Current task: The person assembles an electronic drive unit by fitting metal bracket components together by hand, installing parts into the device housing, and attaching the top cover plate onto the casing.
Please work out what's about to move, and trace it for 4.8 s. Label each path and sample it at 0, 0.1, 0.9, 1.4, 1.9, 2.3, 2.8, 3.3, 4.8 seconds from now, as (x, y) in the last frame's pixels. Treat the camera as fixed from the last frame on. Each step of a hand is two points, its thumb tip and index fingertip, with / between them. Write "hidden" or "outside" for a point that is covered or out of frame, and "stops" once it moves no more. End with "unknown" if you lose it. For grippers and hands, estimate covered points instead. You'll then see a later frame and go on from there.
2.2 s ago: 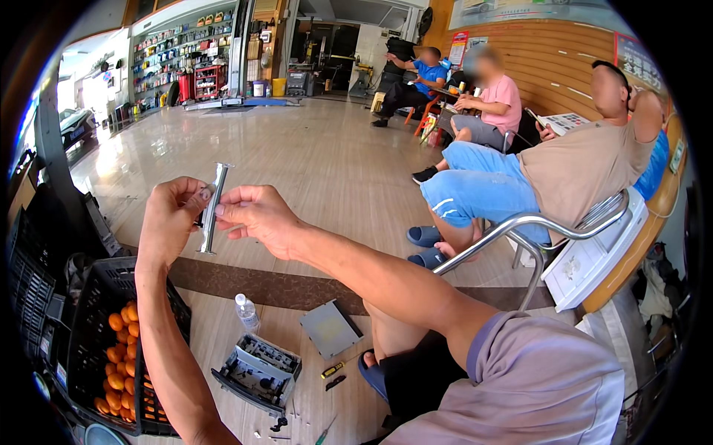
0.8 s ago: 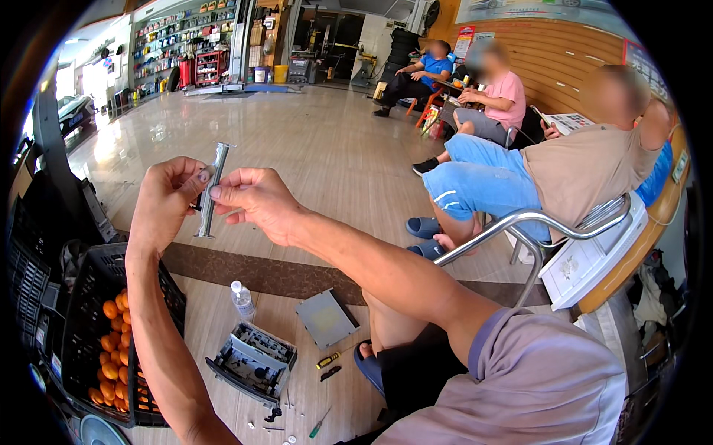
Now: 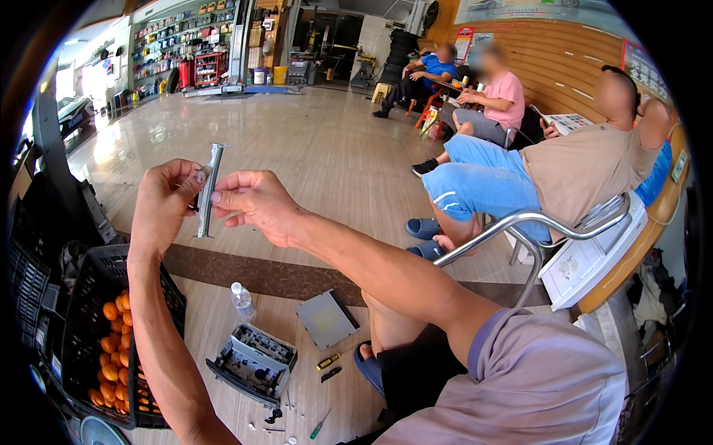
narrow metal bracket with roller: (208, 190) (209, 190) (207, 187) (203, 192) (223, 181) (226, 171) (231, 170) (240, 153) (214, 172)
left hand: (201, 172)/(202, 177) (202, 172)/(203, 177) (199, 169)/(200, 174) (194, 173)/(198, 178) (212, 162)/(217, 163) (210, 163)/(216, 164) (213, 165)/(217, 162) (232, 169)/(230, 143) (226, 179)/(221, 160)
right hand: (215, 192)/(212, 193) (214, 191)/(212, 192) (234, 152)/(204, 171) (217, 183)/(204, 179) (224, 179)/(220, 174) (226, 173)/(225, 168) (226, 176)/(232, 169) (236, 174)/(248, 159) (229, 183)/(224, 170)

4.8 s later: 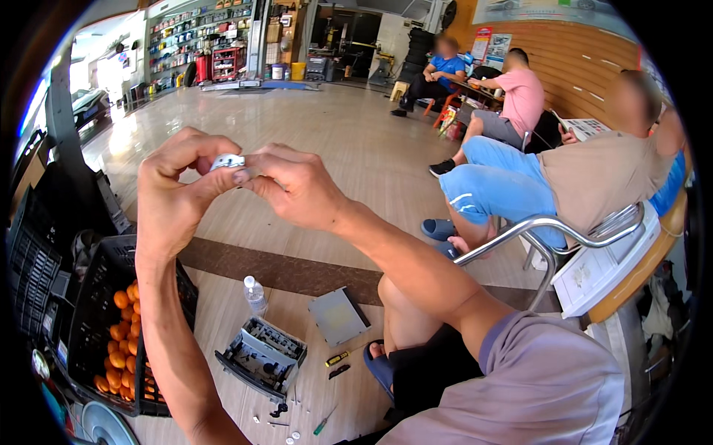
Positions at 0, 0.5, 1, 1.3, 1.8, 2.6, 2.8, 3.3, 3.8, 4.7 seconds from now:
narrow metal bracket with roller: (232, 167) (237, 177) (238, 178) (237, 179) (234, 190) (216, 201) (225, 182) (239, 171) (257, 159) (239, 157)
left hand: (243, 174)/(239, 154) (226, 157)/(224, 149) (213, 148)/(218, 155) (211, 146)/(217, 152) (202, 139)/(214, 144) (162, 123)/(199, 145) (188, 134)/(220, 122) (216, 153)/(231, 141) (240, 154)/(246, 149) (224, 143)/(232, 144)
right hand: (247, 178)/(242, 165) (246, 184)/(243, 173) (242, 177)/(242, 178) (239, 179)/(241, 182) (233, 175)/(228, 186) (215, 190)/(211, 201) (230, 162)/(223, 180) (241, 149)/(232, 164) (254, 145)/(252, 151) (247, 162)/(241, 161)

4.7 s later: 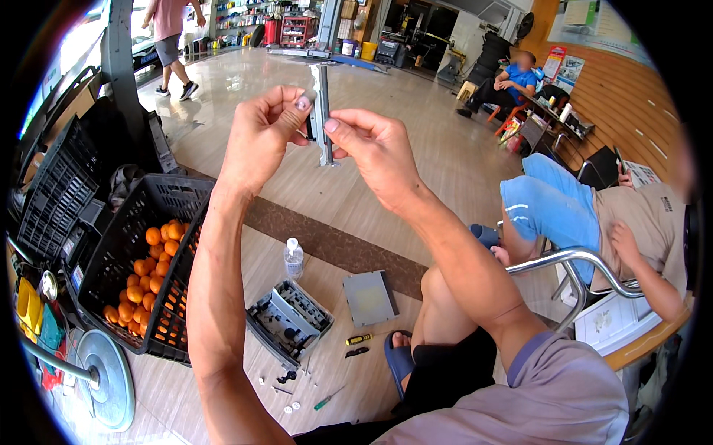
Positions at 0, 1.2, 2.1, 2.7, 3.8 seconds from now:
narrow metal bracket with roller: (322, 116) (323, 115) (317, 101) (323, 102) (322, 99)
left hand: (308, 99)/(316, 101) (309, 94)/(316, 104) (303, 82)/(310, 84) (310, 85)/(317, 89) (312, 89)/(321, 96)

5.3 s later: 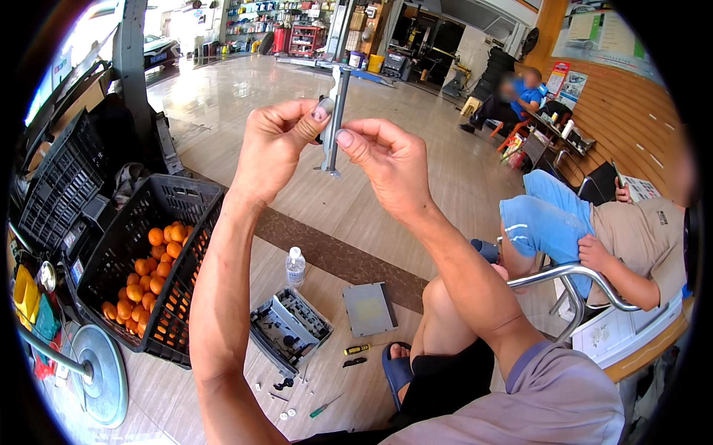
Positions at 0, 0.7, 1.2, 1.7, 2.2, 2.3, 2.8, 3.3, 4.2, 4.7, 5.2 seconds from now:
narrow metal bracket with roller: (334, 120) (333, 120) (335, 123) (341, 126) (346, 131) (347, 131) (350, 138) (328, 131) (338, 137) (333, 146) (330, 145)
left hand: (328, 110)/(335, 117) (326, 109)/(333, 116) (325, 112)/(333, 117) (333, 117)/(341, 123) (336, 122)/(344, 122) (338, 123)/(345, 125) (341, 132)/(347, 136) (321, 123)/(330, 123) (330, 128)/(336, 131) (331, 136)/(332, 137) (328, 134)/(328, 136)
right hand: (342, 135)/(342, 131) (342, 135)/(341, 130) (340, 137)/(339, 133) (335, 141)/(336, 134) (328, 147)/(334, 134) (327, 149)/(333, 133) (321, 160)/(328, 138) (331, 149)/(334, 130) (324, 152)/(326, 138) (345, 122)/(351, 120) (345, 122)/(343, 115)

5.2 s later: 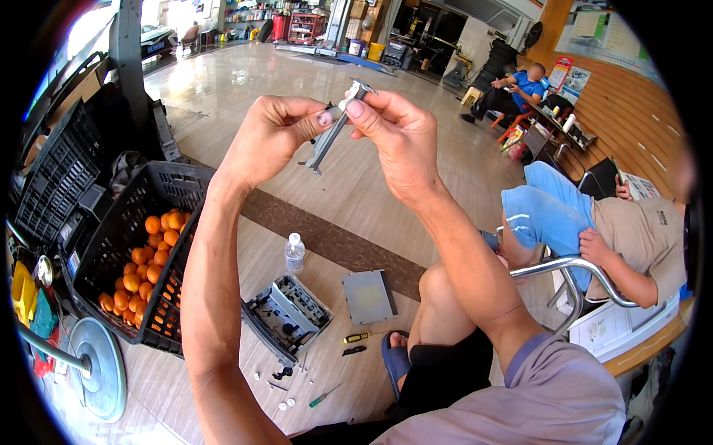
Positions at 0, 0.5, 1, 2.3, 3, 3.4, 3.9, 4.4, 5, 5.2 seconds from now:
narrow metal bracket with roller: (334, 127) (332, 134) (320, 156) (282, 306) (297, 257) (352, 188) (383, 199) (399, 191) stops
long flat gray metal crossbar plate: (295, 307) (295, 307) (295, 307) (275, 298) (300, 273) (322, 219) (331, 202) (344, 202) (350, 204) (348, 208)
left hand: (332, 115)/(332, 118) (329, 123)/(328, 129) (310, 143)/(313, 147) (263, 299)/(262, 304) (277, 263)/(271, 257) (294, 218)/(295, 215) (299, 215)/(294, 205) (318, 221)/(313, 206) (328, 224)/(321, 209) (333, 229)/(321, 214)
right hand: (351, 103)/(349, 97) (348, 109)/(343, 103) (324, 118)/(320, 121) (279, 310)/(284, 292) (291, 264)/(299, 265) (334, 194)/(337, 195) (361, 195)/(356, 186) (377, 190)/(377, 180) stops

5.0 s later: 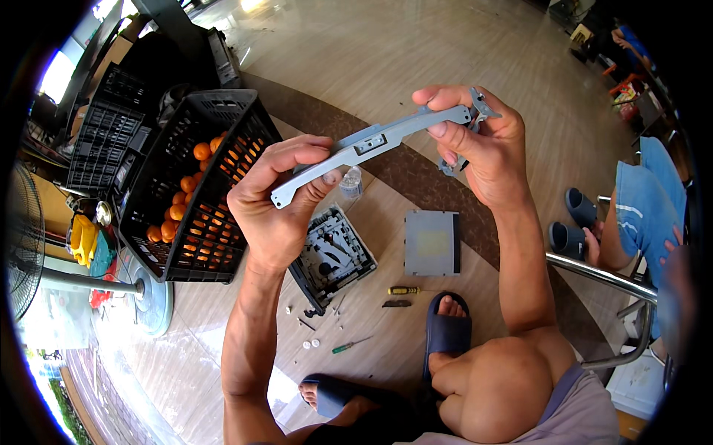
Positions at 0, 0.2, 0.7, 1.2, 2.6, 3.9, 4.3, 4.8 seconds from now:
narrow metal bracket with roller: (470, 131) (465, 137) (448, 152) (424, 172) (396, 222) (423, 237) (419, 247) (421, 249)
long flat gray metal crossbar plate: (369, 145) (367, 151) (364, 168) (361, 194) (350, 218) (389, 221) (387, 229) (387, 231)
left hand: (340, 172)/(325, 151) (347, 180)/(325, 158) (338, 185)/(329, 169) (330, 219)/(336, 208) (253, 266)/(253, 277) (339, 272)/(332, 225) stops
right hand: (435, 122)/(435, 105) (430, 128)/(431, 111) (413, 136)/(408, 125) (393, 148)/(385, 148) (370, 206)/(371, 201) (407, 215)/(407, 213) (402, 227)/(402, 226) (403, 230)/(403, 228)

